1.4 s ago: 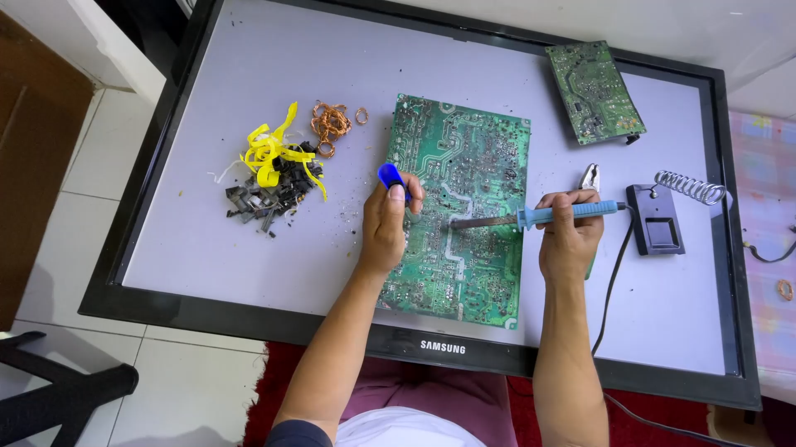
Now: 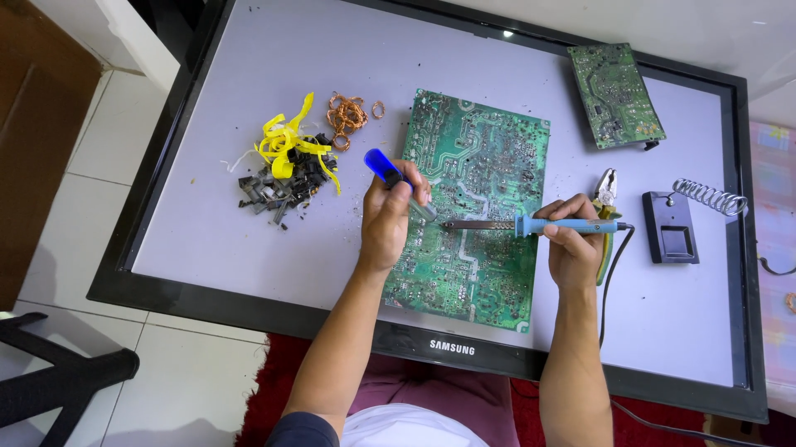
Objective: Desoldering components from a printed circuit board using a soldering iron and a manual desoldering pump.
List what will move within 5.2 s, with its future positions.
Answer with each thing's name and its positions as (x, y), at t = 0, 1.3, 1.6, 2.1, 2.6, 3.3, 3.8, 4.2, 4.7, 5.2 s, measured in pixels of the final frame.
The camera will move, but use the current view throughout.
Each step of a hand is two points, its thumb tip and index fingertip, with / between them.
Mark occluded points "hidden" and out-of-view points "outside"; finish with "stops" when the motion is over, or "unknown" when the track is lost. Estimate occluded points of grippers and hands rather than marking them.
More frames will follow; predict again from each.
blue-handled soldering iron: (532, 226) (559, 221) (555, 220) (533, 227) (530, 229) (532, 231) (554, 227) (539, 230) (534, 231) (533, 235)
blue desoldering pump: (397, 183) (436, 197) (442, 198) (404, 211) (432, 197) (419, 194) (435, 205) (418, 199) (404, 220) (434, 204)
left hand: (407, 183)/(420, 182) (459, 204)/(458, 200) (462, 204)/(465, 201) (399, 205)/(421, 230) (438, 203)/(452, 213) (444, 210)/(443, 191) (455, 217)/(456, 205) (440, 206)/(444, 199) (386, 217)/(417, 243) (440, 209)/(455, 219)
right hand: (546, 224)/(557, 220) (585, 206)/(588, 213) (582, 205)/(586, 211) (554, 210)/(558, 216) (547, 214)/(553, 219) (547, 217)/(552, 224) (579, 209)/(584, 221) (562, 209)/(569, 222) (554, 211)/(559, 223) (550, 215)/(556, 227)

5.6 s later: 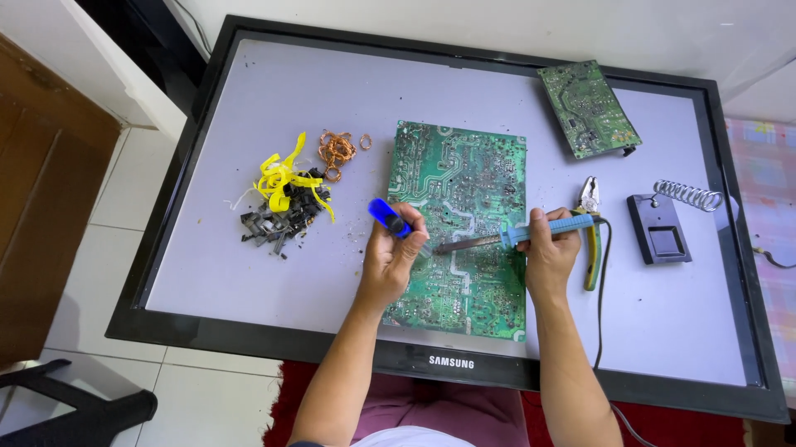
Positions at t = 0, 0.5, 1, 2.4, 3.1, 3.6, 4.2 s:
blue-handled soldering iron: (517, 235) (527, 234) (527, 234) (514, 252) (524, 247) (519, 250) (511, 254)
blue desoldering pump: (398, 226) (416, 232) (404, 227) (381, 241) (406, 250) (378, 259) (409, 242)
left hand: (422, 234)/(419, 220) (436, 238)/(434, 227) (425, 233)/(427, 227) (409, 249)/(398, 221) (429, 256)/(427, 246) (360, 265)/(397, 273) (416, 247)/(433, 254)
right hand: (538, 209)/(538, 225) (555, 208)/(554, 224) (553, 210)/(553, 225) (526, 227)/(534, 238) (541, 219)/(546, 233) (534, 222)/(540, 234) (525, 231)/(532, 239)

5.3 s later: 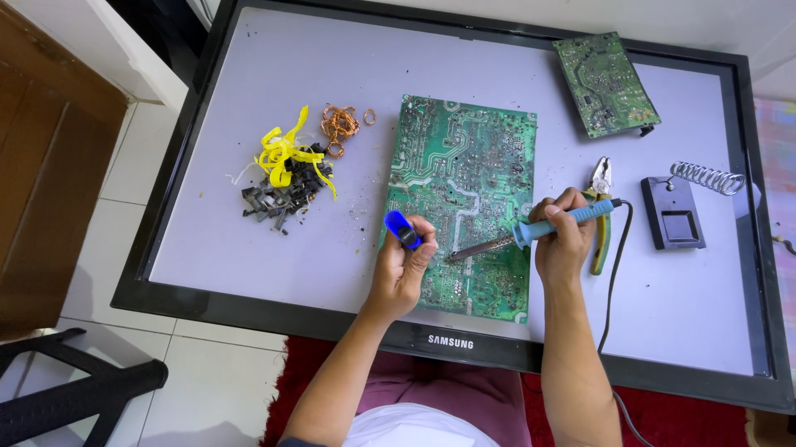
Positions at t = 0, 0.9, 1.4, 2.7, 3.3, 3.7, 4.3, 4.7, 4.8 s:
blue desoldering pump: (408, 236) (400, 239) (377, 220) (380, 217) (409, 237) (417, 237) (396, 247) (408, 230) (406, 232)
left hand: (429, 245)/(431, 233) (404, 240)/(415, 256) (388, 218)/(405, 229) (385, 215)/(409, 211) (414, 236)/(436, 235) (440, 241)/(444, 235) (385, 244)/(419, 268) (416, 232)/(440, 234) (413, 234)/(435, 234)

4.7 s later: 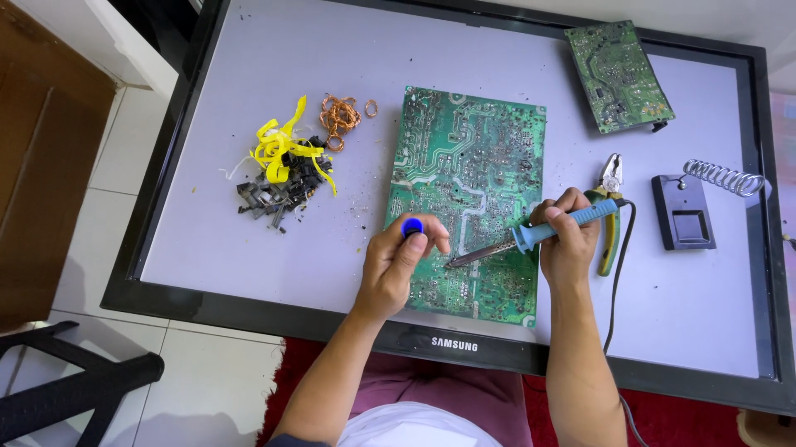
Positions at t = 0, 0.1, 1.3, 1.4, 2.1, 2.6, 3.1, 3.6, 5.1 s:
blue-handled soldering iron: (532, 235) (533, 234) (554, 226) (553, 226) (539, 234) (537, 237) (514, 266) (560, 233) (537, 251)
blue desoldering pump: (414, 233) (412, 235) (428, 252) (429, 254) (391, 237) (392, 222) (392, 220) (423, 238) (419, 226)
left hand: (423, 236)/(447, 238) (419, 238)/(443, 238) (453, 266)/(457, 248) (453, 260)/(459, 251) (355, 243)/(414, 248) (396, 224)/(423, 227) (409, 231)/(414, 205) (447, 248)/(445, 225) (426, 228)/(451, 227)
right hand: (548, 207)/(557, 219) (549, 208)/(557, 219) (578, 198)/(586, 210) (576, 199)/(584, 210) (555, 205)/(566, 218) (554, 207)/(562, 221) (503, 244)/(526, 272) (589, 200)/(588, 222) (553, 222)/(563, 248)

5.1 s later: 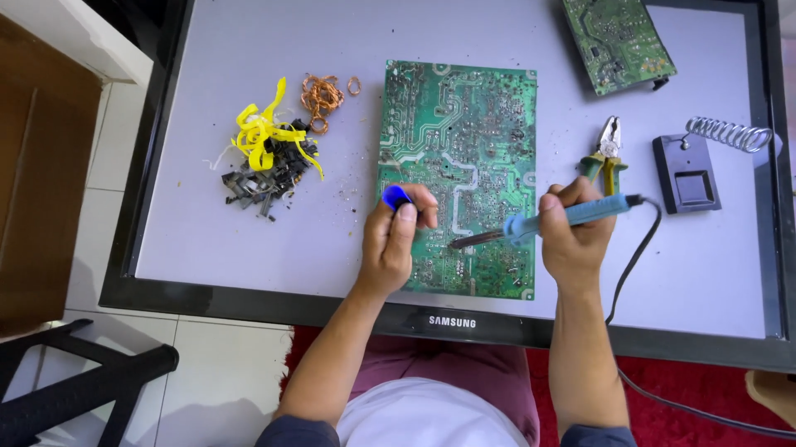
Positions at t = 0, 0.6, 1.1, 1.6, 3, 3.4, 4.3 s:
blue-handled soldering iron: (530, 225) (529, 205) (566, 221) (552, 220) (491, 244) (557, 211) (552, 163)
blue desoldering pump: (403, 206) (390, 212) (416, 218) (386, 213) (370, 213) (403, 223) (355, 163)
left hand: (410, 208)/(436, 206) (412, 218)/(407, 192) (439, 224)/(438, 203) (409, 215)/(411, 201) (371, 213)/(397, 202) (427, 230)/(422, 207) (383, 151)/(375, 140)
right hand: (545, 194)/(557, 220) (549, 171)/(554, 192) (594, 182)/(594, 203) (578, 187)/(576, 207) (472, 214)/(500, 248) (589, 176)/(586, 201) (583, 138)/(575, 158)

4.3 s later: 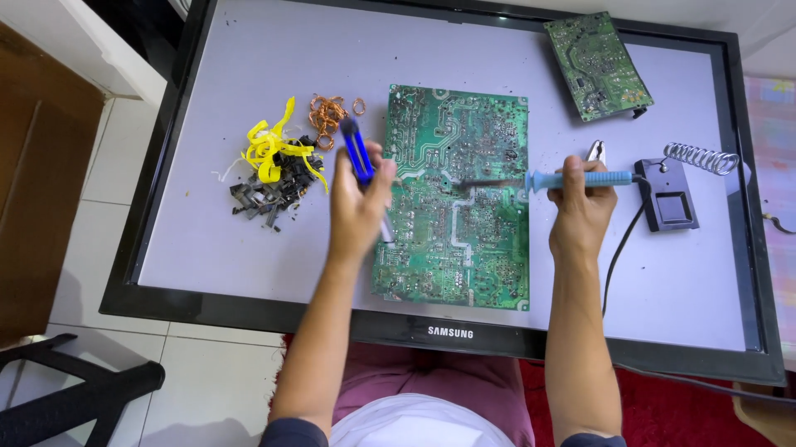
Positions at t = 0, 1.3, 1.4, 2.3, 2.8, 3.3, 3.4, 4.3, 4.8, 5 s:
blue-handled soldering iron: (545, 180) (527, 151) (528, 151) (524, 183) (521, 177) (519, 173) (516, 171) (489, 170) (436, 152) (439, 169)
blue desoldering pump: (364, 174) (368, 176) (370, 176) (351, 162) (379, 151) (346, 151) (341, 151) (354, 141) stops
left hand: (391, 164)/(383, 154) (391, 170)/(384, 158) (391, 171)/(385, 159) (341, 142)/(368, 181) (381, 151)/(401, 155) (343, 144)/(364, 148) (337, 141)/(358, 145) (351, 134)/(368, 131) (363, 135)/(357, 121) (365, 135)/(361, 121)
right hand: (573, 157)/(566, 175) (557, 137)/(551, 147) (558, 138)/(552, 147) (567, 153)/(552, 171) (534, 163)/(545, 163) (535, 158)/(543, 162) (533, 158)/(540, 163) (488, 161)/(501, 159) (422, 163)/(427, 151) (425, 177)/(430, 164)

